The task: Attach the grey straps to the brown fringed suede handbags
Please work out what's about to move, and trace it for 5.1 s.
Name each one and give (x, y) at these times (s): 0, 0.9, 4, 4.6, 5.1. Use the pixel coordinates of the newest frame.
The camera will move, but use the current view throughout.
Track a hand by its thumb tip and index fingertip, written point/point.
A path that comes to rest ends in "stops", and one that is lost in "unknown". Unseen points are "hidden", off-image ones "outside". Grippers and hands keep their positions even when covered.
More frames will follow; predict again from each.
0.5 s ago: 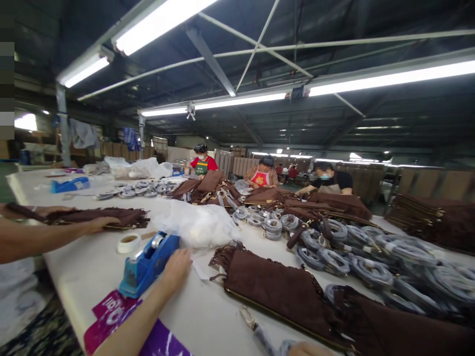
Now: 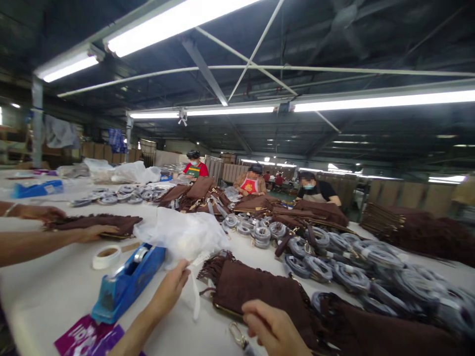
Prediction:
strip of white plastic tag fasteners: (197, 262) (192, 269) hidden (188, 271) (211, 262)

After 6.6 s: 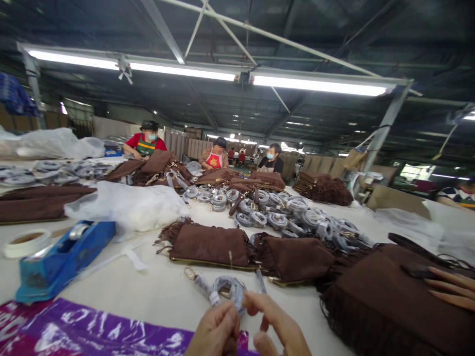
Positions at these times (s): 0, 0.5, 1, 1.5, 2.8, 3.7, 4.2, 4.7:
coiled grey strap: (227, 295) (227, 295) (227, 296) (229, 289) hidden (250, 299) (243, 293) (242, 278)
left hand: (237, 304)/(233, 329) (190, 276)/(200, 274) (201, 263)/(196, 274) (204, 270)/(198, 282) (232, 290)/(243, 262) (192, 223)/(195, 229) (194, 224)/(194, 232) (192, 231)/(192, 238)
right hand: (251, 337)/(239, 305) (239, 279)/(235, 280) (227, 287)/(235, 301) (231, 294)/(232, 312) (223, 276)/(219, 287) (229, 271)/(229, 274) (215, 268)/(212, 272) (199, 259)/(192, 255)

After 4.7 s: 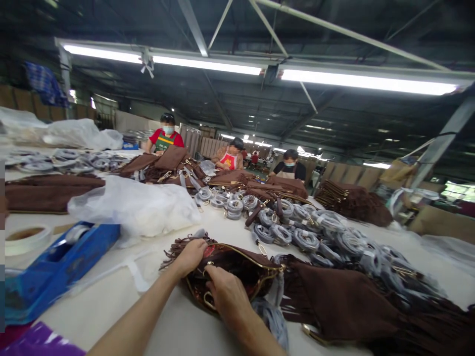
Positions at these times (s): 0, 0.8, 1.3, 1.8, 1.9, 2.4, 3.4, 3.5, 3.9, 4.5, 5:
brown fringed suede handbag: (234, 272) (226, 272) (231, 269) (243, 269) (245, 272) (242, 272) (240, 266) (240, 266) (236, 268) (239, 265) (235, 261)
coiled grey strap: (270, 322) (272, 326) (260, 320) (274, 323) (278, 328) (278, 332) (265, 335) stops
left hand: (207, 244)/(205, 253) (207, 245)/(207, 252) (208, 245)/(208, 255) (210, 265)/(214, 273) (211, 262)/(213, 271) (229, 257)/(224, 270) (227, 276)/(223, 281) (231, 275)/(225, 283) (222, 264)/(222, 258) (221, 265)/(220, 255) (218, 268)/(219, 258)
right hand: (214, 285)/(205, 278) (221, 280)/(218, 287) (209, 274)/(202, 276) (217, 267)/(214, 274) (219, 268)/(214, 269) (232, 248)/(231, 245) (230, 253)/(225, 243) (231, 250)/(224, 245) (235, 254)/(233, 257) (224, 260)/(219, 266) (223, 261)/(219, 270)

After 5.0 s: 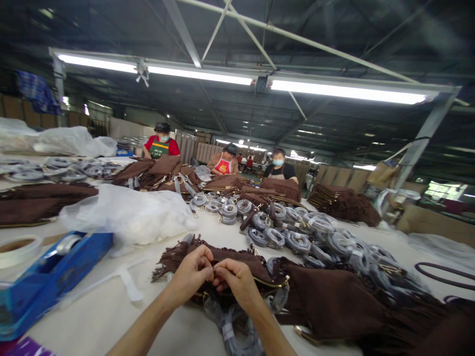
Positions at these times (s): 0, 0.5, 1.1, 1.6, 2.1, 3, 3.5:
brown fringed suede handbag: (226, 265) (231, 268) (234, 272) (230, 277) (214, 275) (216, 272) (212, 296)
coiled grey strap: (242, 331) (242, 331) (243, 347) (235, 330) hidden hidden hidden
left hand: (210, 273)/(211, 263) (209, 279)/(214, 271) (209, 272)/(213, 263) (209, 264)/(215, 269) (203, 268)/(206, 282) (178, 285)/(191, 279) outside/(266, 332)
right hand: (215, 266)/(211, 276) (221, 275)/(218, 286) (224, 298)/(221, 296) (234, 347)/(229, 327) (244, 294)/(231, 281) (285, 293)/(264, 282) (267, 325)/(268, 335)

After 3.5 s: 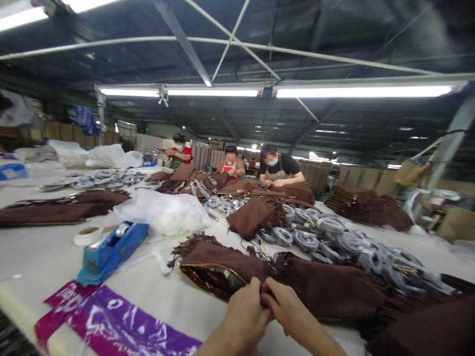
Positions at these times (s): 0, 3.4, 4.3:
brown fringed suede handbag: (252, 217) (241, 222) (224, 257)
left hand: (268, 315)/(264, 297) (202, 259)/(208, 249) (210, 272)/(212, 277)
right hand: (266, 293)/(267, 301) (249, 210)/(246, 206) (244, 276)/(240, 268)

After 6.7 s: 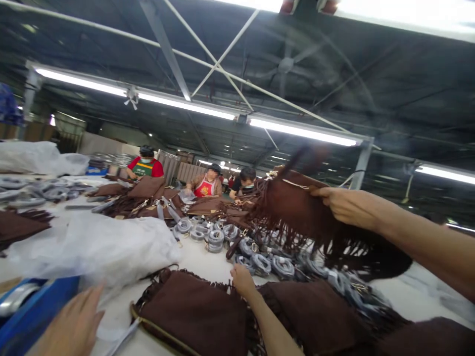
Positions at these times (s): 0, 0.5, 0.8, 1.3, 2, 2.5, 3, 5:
coiled grey strap: (244, 264) (244, 261) (246, 273) (254, 304) (243, 281) (242, 254) (240, 242) (258, 228)
left hand: (97, 306)/(108, 291) (98, 314)/(113, 304) (109, 311)/(122, 303) (130, 305)/(142, 302) (234, 276)/(233, 266) (226, 248)/(229, 249) (226, 236)/(233, 235) unknown
right hand: (227, 269)/(230, 265) (232, 262)/(234, 264) (262, 234)/(259, 243) (243, 279)/(249, 289) unknown

